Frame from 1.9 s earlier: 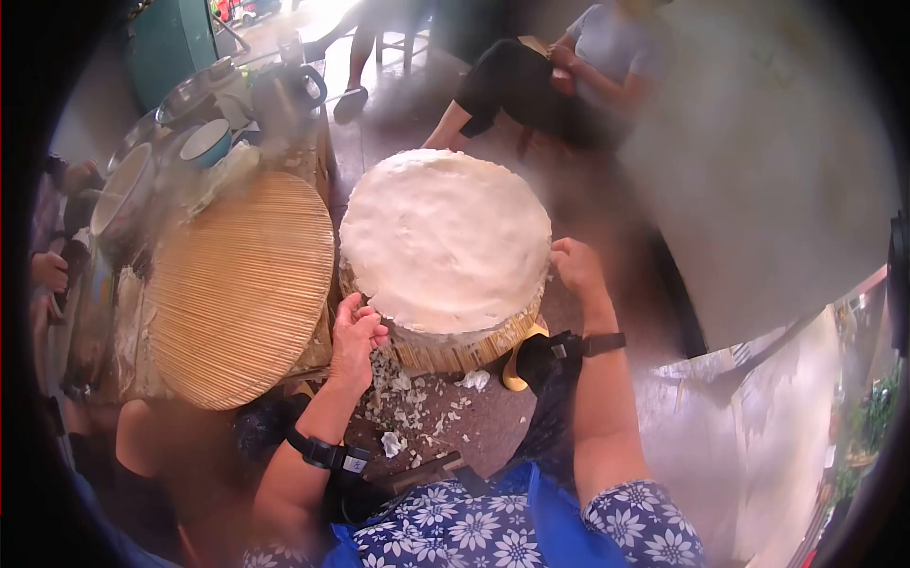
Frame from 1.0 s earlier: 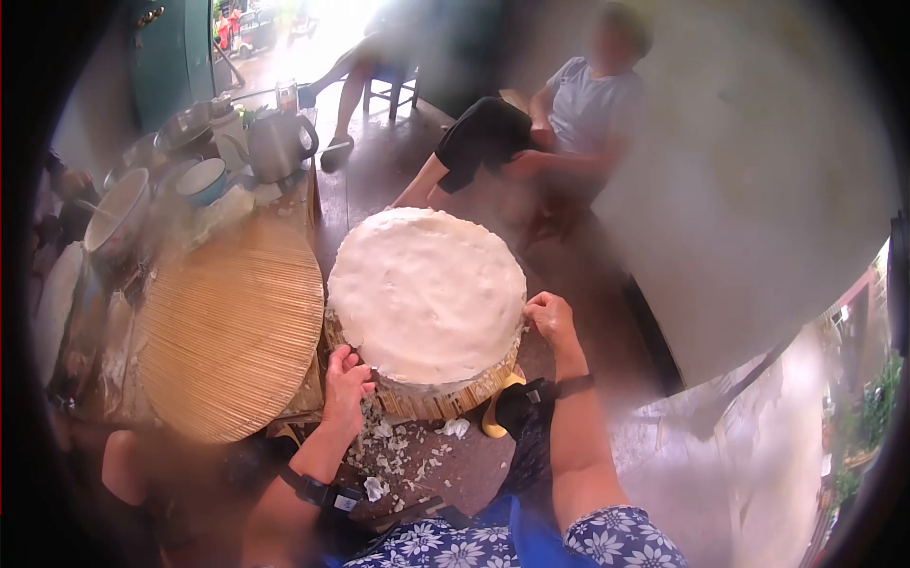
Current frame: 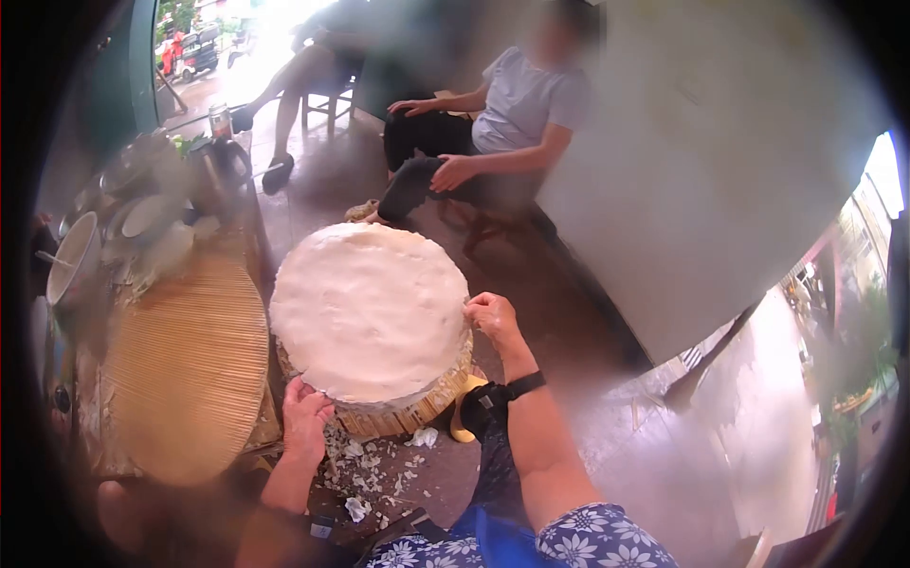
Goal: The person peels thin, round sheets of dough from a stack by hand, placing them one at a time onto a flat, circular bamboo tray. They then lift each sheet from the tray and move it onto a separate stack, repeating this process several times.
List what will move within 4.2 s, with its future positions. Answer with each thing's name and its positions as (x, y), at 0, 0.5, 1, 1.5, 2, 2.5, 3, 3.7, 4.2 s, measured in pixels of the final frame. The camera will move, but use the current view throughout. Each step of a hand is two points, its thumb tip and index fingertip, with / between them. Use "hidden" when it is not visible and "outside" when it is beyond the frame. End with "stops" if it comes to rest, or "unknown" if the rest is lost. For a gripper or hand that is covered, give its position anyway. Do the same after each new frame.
thin round dough sheet: (370, 311) (370, 314) (369, 310) (369, 305) (364, 283) (199, 325) (185, 376) (182, 384) (188, 377)
left hand: (323, 396)/(312, 375) (320, 392)/(313, 374) (314, 384)/(307, 375) (307, 366)/(309, 358) (305, 361)/(294, 333) (130, 402)/(117, 380) (125, 432)/(108, 420) (117, 435)/(104, 427) (111, 429)/(100, 424)
right hand: (468, 311)/(469, 311) (467, 306)/(466, 307) (457, 293)/(457, 292) (458, 296)/(455, 289) (458, 285)/(454, 268) (279, 345)/(275, 328) (239, 400)/(237, 391) (225, 417)/(225, 411) (247, 405)/(248, 395)

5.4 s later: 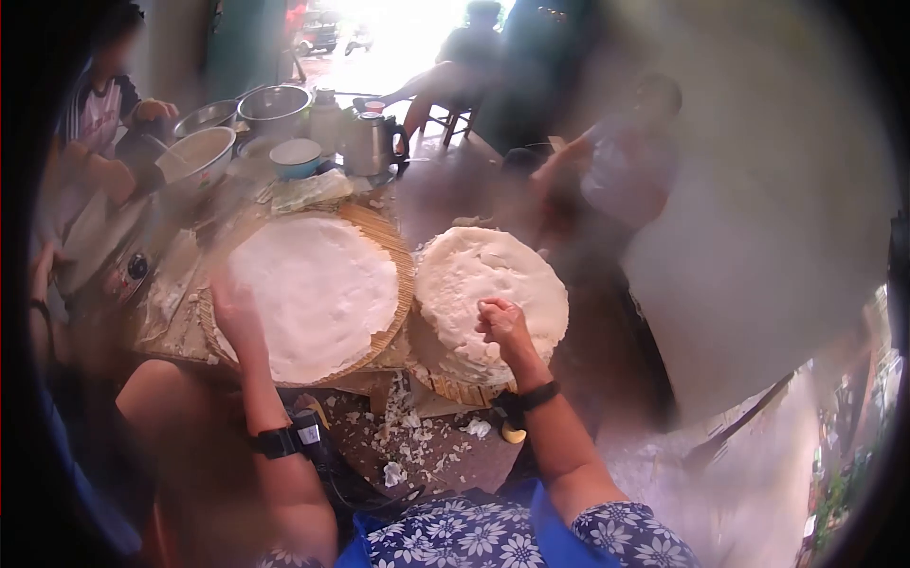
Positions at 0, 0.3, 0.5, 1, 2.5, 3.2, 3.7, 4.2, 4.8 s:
thin round dough sheet: (492, 297) (492, 297) (492, 297) (495, 297) (497, 297) (504, 293) (505, 294) (505, 285) (311, 291)
left hand: (242, 286)/(225, 265) (435, 333)/(435, 308) (453, 351)/(445, 323) (445, 341)/(430, 321) (442, 337)/(423, 319) (450, 317)/(440, 307) (453, 306)/(448, 296) (448, 299)/(448, 288) (226, 304)/(219, 287)
right hand: (483, 305)/(478, 304) (583, 312)/(578, 310) (587, 313)/(583, 311) (569, 313)/(566, 313) (572, 297)/(565, 287) (573, 298)/(570, 286) (573, 299)/(570, 288) (578, 303)/(576, 285) (402, 285)/(396, 278)

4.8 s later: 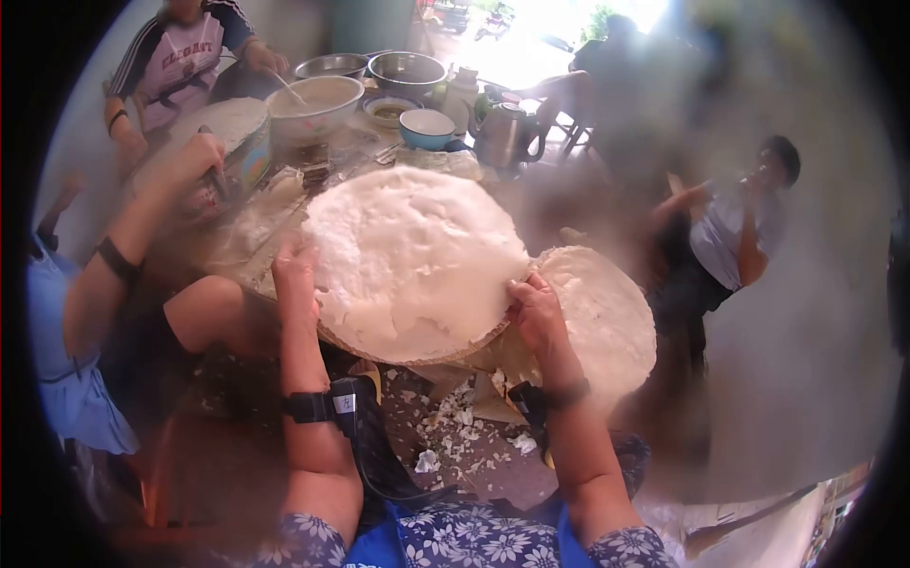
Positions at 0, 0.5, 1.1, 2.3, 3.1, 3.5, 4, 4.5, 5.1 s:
thin round dough sheet: (412, 260) (406, 262) (399, 262) (388, 266) stops
left hand: (317, 247)/(313, 229) (314, 260)/(301, 240) (310, 263)/(297, 232) (454, 278)/(461, 261) (531, 369)/(525, 336) (538, 359)/(523, 335) (540, 357)/(525, 334) (541, 348)/(532, 338) (551, 351)/(547, 352)
right hand: (512, 281)/(507, 272) (499, 281)/(497, 272) (497, 287)/(505, 267) (544, 293)/(547, 283) (656, 356)/(654, 356) (659, 357)/(658, 357) (663, 352)/(663, 351) (665, 345)/(665, 343) (657, 345)/(658, 340)

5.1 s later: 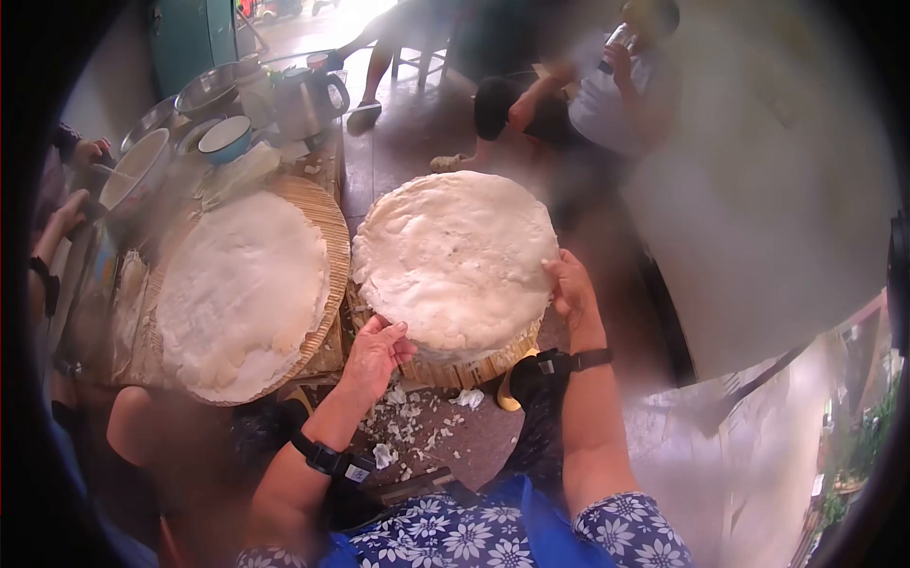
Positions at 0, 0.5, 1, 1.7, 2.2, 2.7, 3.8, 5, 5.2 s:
thin round dough sheet: (455, 261) (456, 262) (458, 256) (272, 233) (245, 299) stops
left hand: (401, 323)/(399, 325) (415, 309)/(407, 300) (410, 312)/(407, 292) (178, 310)/(165, 278) (168, 351)/(153, 329) (168, 348)/(154, 323) (243, 315)/(235, 289) (369, 355)/(372, 330) (399, 366)/(403, 336)
right hand: (544, 261)/(544, 253) (541, 262)/(540, 247) (542, 267)/(542, 248) (367, 267)/(360, 246) (298, 316)/(296, 314) (303, 317)/(309, 316) (309, 326)/(310, 324) (426, 396)/(419, 393) (434, 396)/(422, 394)

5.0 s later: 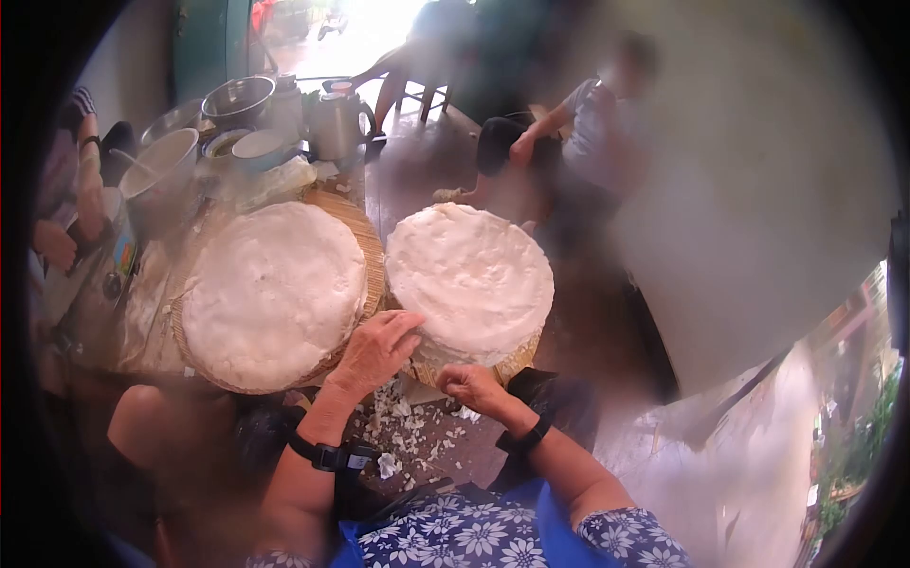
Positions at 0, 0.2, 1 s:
left hand: (413, 340)/(419, 317) (435, 354)/(441, 326) (424, 335)/(407, 311)
right hand: (450, 389)/(443, 387) (459, 388)/(447, 386) (559, 291)/(556, 289)

